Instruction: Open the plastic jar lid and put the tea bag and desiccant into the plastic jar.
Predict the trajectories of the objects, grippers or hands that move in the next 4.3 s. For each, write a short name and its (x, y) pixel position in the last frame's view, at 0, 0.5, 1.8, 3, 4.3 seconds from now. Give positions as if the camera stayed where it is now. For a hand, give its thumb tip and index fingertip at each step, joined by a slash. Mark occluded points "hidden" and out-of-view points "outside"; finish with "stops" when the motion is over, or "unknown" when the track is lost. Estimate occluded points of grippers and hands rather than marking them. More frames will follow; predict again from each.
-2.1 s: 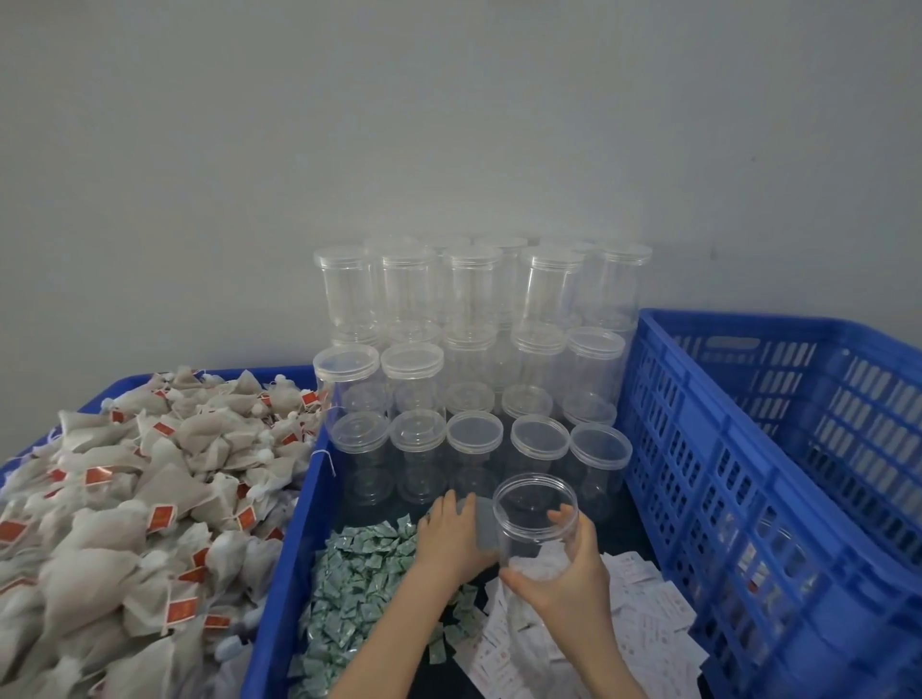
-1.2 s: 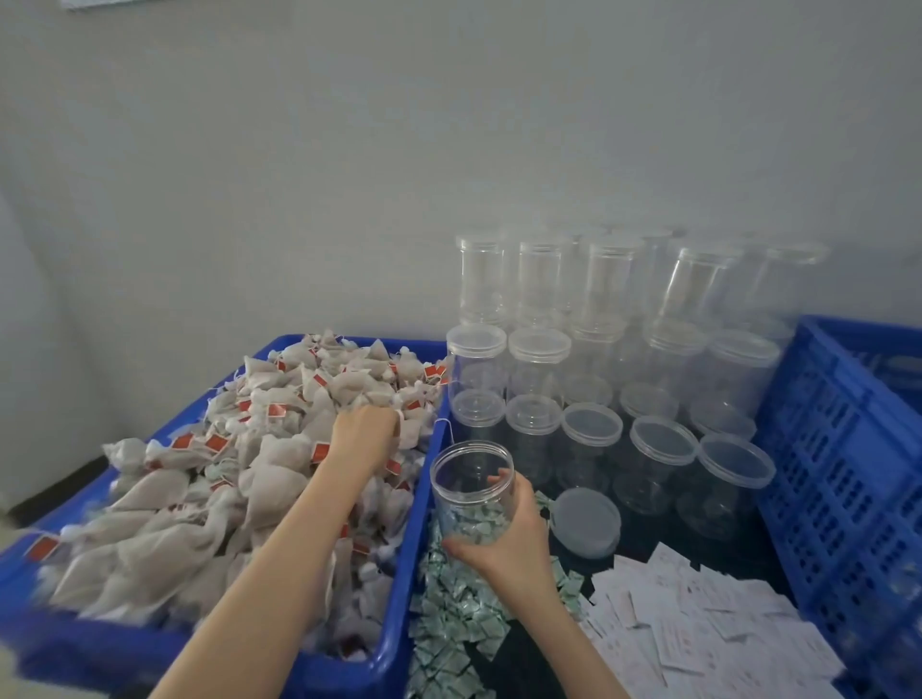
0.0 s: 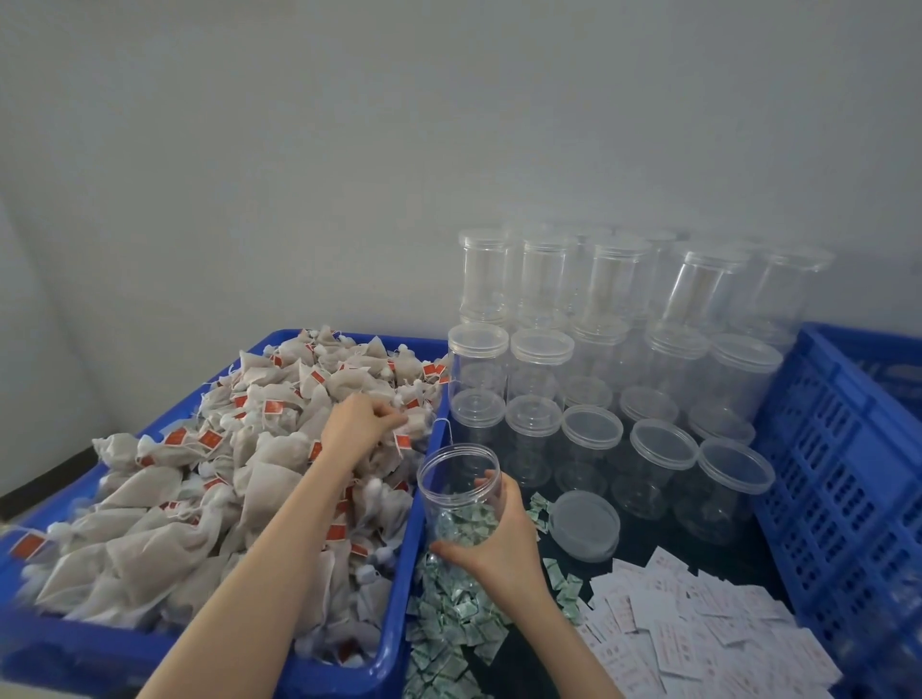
clear plastic jar: (461, 510) (457, 503) (456, 503) (466, 497) (474, 497)
white tea bag with red tag: (386, 417) (403, 383) (454, 532) hidden hidden
white tea bag with red tag: hidden hidden (354, 388) (463, 515) hidden
white tea bag with red tag: hidden hidden hidden (372, 490) (479, 504)
left hand: (405, 413)/(399, 425) (399, 373)/(405, 372) (353, 371)/(360, 370) (368, 502)/(383, 485) (390, 494)/(395, 491)
right hand: (425, 552)/(473, 477) (420, 543)/(468, 471) (423, 545)/(467, 471) (433, 547)/(473, 466) (442, 542)/(485, 470)

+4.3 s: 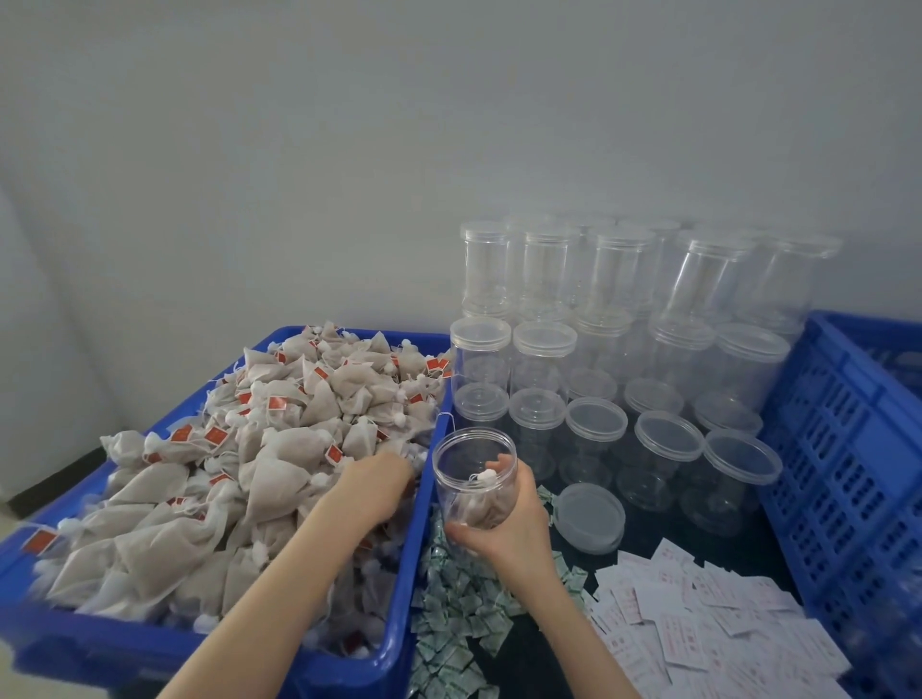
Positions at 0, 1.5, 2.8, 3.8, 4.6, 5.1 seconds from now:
clear plastic jar: (477, 490) (478, 500) (501, 494) (594, 518) (605, 547) (638, 555)
white tea bag with red tag: (403, 473) (481, 498) hidden hidden hidden hidden
white tea bag with red tag: hidden (367, 425) (504, 487) (602, 515) (617, 546) (647, 557)
small green desiccant packet: hidden hidden hidden hidden (492, 488) (630, 530)
left hand: (393, 488)/(398, 485) (364, 430)/(371, 427) (508, 464)/(520, 461) (484, 528)/(492, 519) (498, 502)/(507, 487) (629, 522)/(643, 520)
right hand: (445, 535)/(487, 463) (441, 547)/(485, 471) (465, 537)/(506, 464) (550, 554)/(603, 494) (569, 587)/(615, 520) (588, 596)/(638, 530)

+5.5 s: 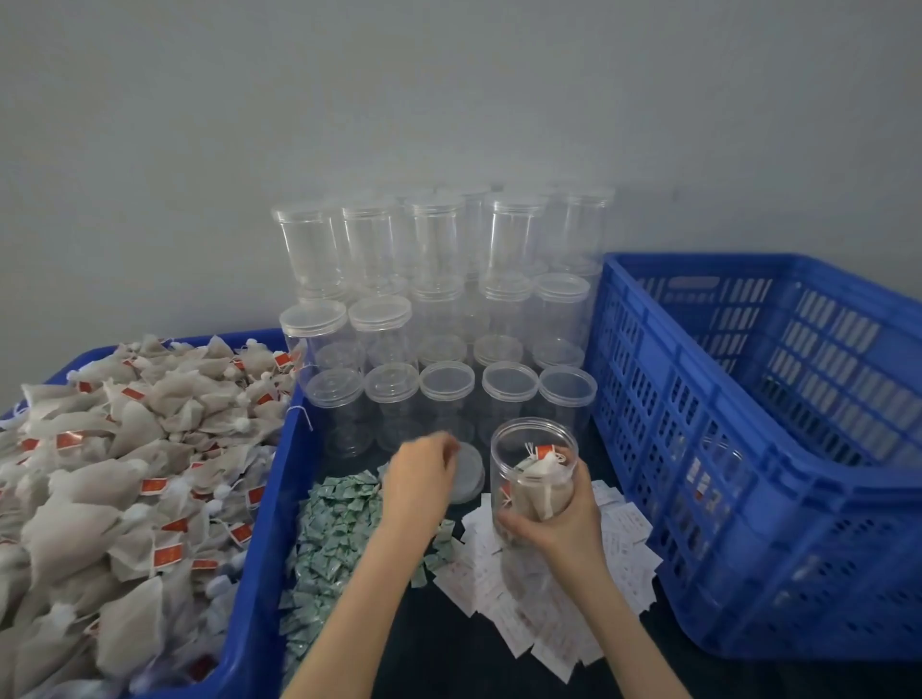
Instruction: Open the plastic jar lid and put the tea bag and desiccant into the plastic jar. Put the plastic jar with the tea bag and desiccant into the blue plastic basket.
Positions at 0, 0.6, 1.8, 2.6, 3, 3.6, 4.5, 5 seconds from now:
clear plastic jar: (533, 480) (576, 471) (559, 478) (555, 467) (537, 437) (649, 285) (703, 355) hidden
white tea bag with red tag: (542, 477) (584, 470) (571, 478) (564, 466) (551, 424) hidden hidden hidden
white printed paper slip: hidden (520, 524) (557, 419) hidden hidden hidden hidden hidden
left hand: (452, 451)/(459, 443) (528, 515)/(526, 517) (538, 406)/(535, 402) (551, 437)/(577, 396) (542, 442)/(529, 376) (677, 263)/(663, 222) (623, 324)/(646, 314) (593, 356)/(612, 350)
right hand: (493, 522)/(537, 458) (533, 504)/(579, 446) (521, 518)/(566, 453) (511, 517)/(557, 445) (533, 442)/(561, 383) (593, 240)/(662, 185) (668, 336)/(722, 332) unknown

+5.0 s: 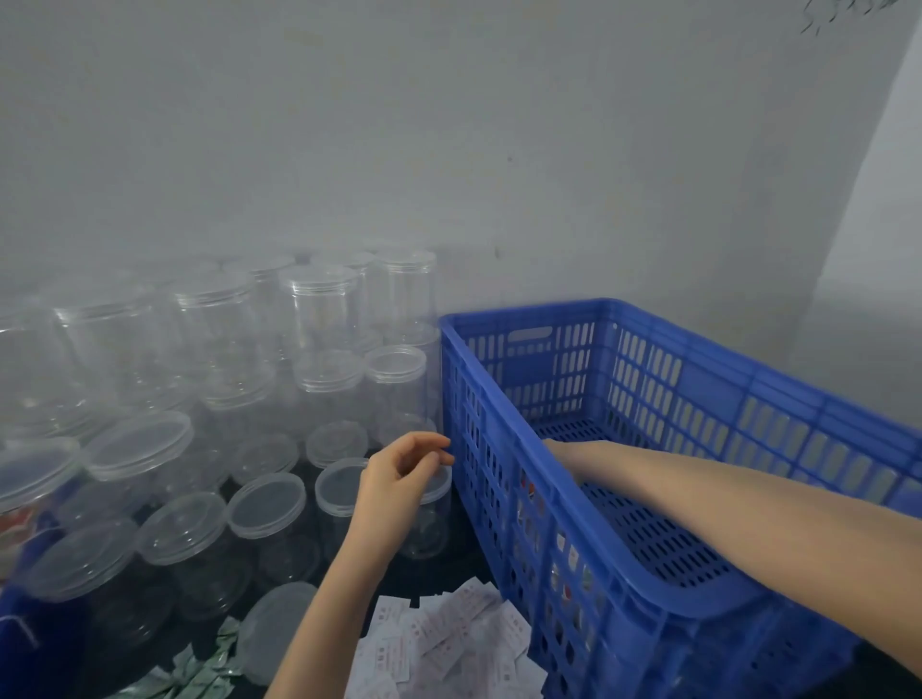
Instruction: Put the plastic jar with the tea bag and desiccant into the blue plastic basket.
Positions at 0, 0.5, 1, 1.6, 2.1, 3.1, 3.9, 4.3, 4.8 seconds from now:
clear plastic jar: (343, 526) (343, 526) (349, 542) (228, 523) (236, 597) (242, 634) (230, 665) outside (219, 690)
round translucent jar lid: (344, 486) (344, 486) (348, 491) (214, 434) (232, 501) (235, 550) (205, 588) (174, 637) (195, 618)
left hand: (433, 453)/(450, 444) (393, 473)/(376, 444) (379, 504)/(345, 462) (273, 443)/(230, 385) (295, 507)/(258, 429) (280, 574)/(260, 458) (299, 562)/(260, 479) (262, 643)/(255, 498) (277, 614)/(234, 517)

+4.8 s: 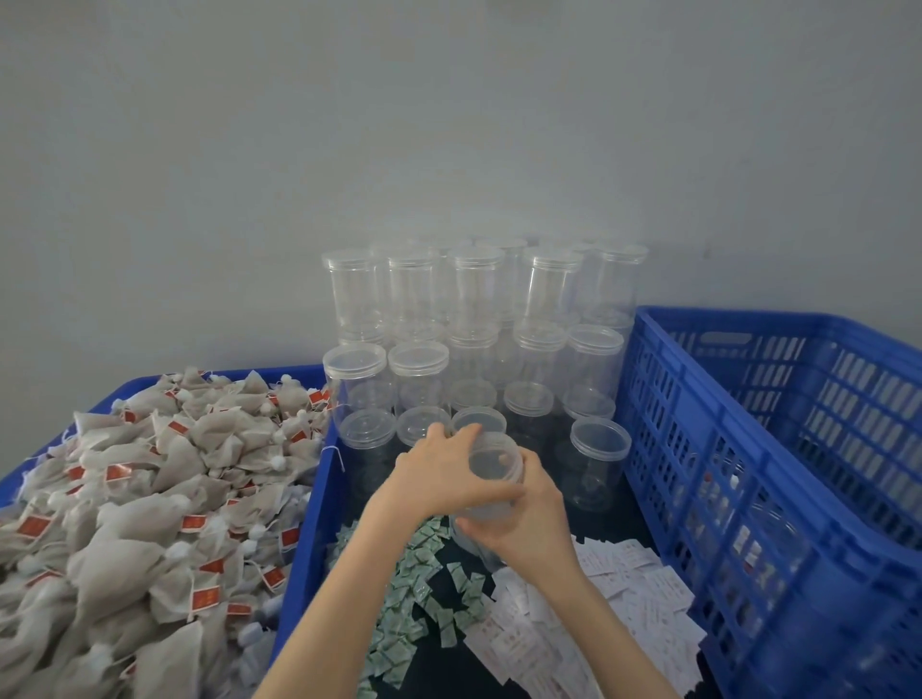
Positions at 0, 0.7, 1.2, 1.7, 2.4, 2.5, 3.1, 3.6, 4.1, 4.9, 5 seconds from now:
clear plastic jar: (490, 512) (562, 515) (607, 525) (612, 523) (526, 510) (490, 512) (349, 515) (327, 515) (314, 518) (341, 504) (347, 504)
round translucent jar lid: (490, 458) (467, 454) (536, 493) (536, 508) (528, 511) (526, 511) (517, 515) stops
white tea bag with red tag: hidden hidden hidden hidden hidden hidden hidden (237, 411) (288, 406) (333, 540) (340, 538)
left hand: (518, 484)/(483, 418) (499, 463)/(458, 431) (565, 515)/(543, 465) (559, 522)/(542, 488) (475, 466)/(479, 446) (441, 438)/(443, 419) (269, 503)/(270, 494) (244, 404)/(247, 396) (296, 398)/(302, 384) (231, 456)/(234, 433) (228, 451)/(231, 443)
right hand: (455, 523)/(497, 455) (522, 513)/(575, 467) (566, 517)/(623, 474) (571, 521)/(626, 473) (485, 526)/(532, 463) (453, 526)/(499, 461) (306, 538)/(353, 461) (275, 534)/(327, 457) (265, 539)/(313, 457) (300, 528)/(347, 441) (310, 529)/(355, 444)

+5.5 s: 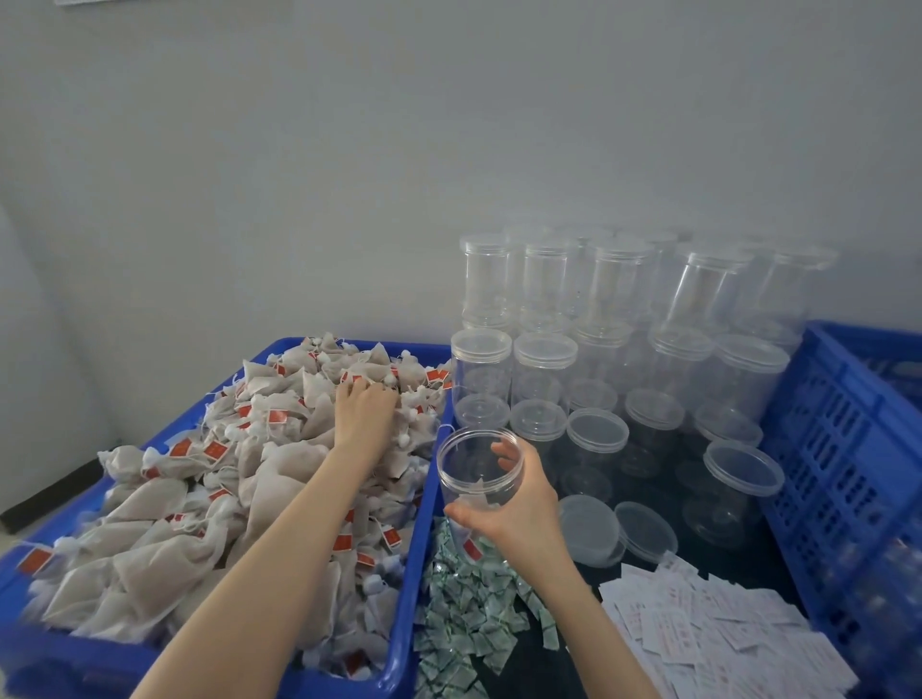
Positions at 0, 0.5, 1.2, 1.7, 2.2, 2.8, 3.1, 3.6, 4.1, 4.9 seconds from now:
clear plastic jar: (480, 494) (474, 502) (479, 504) (475, 506) (468, 511) (477, 510) (477, 510) stops
white tea bag with red tag: (377, 392) (406, 382) (476, 523) hidden hidden hidden hidden hidden hidden hidden
white tea bag with red tag: hidden (407, 464) (407, 464) (406, 464) (434, 381) (479, 521) (478, 521) hidden hidden hidden
white tea bag with red tag: hidden hidden hidden hidden hidden hidden (387, 440) (433, 404) (494, 456) (486, 449)
left hand: (389, 406)/(393, 400) (394, 364)/(398, 360) (430, 410)/(438, 401) (414, 476)/(416, 456) (423, 389)/(442, 369) (458, 438)/(480, 429) (375, 448)/(381, 440) (430, 403)/(437, 393) (492, 450)/(500, 439) (483, 444)/(487, 431)
right hand: (446, 512)/(491, 441) (441, 519)/(485, 450) (444, 522)/(488, 453) (442, 527)/(485, 457) (433, 532)/(477, 460) (441, 534)/(486, 459) (442, 533)/(484, 459) (435, 538)/(479, 465) stops

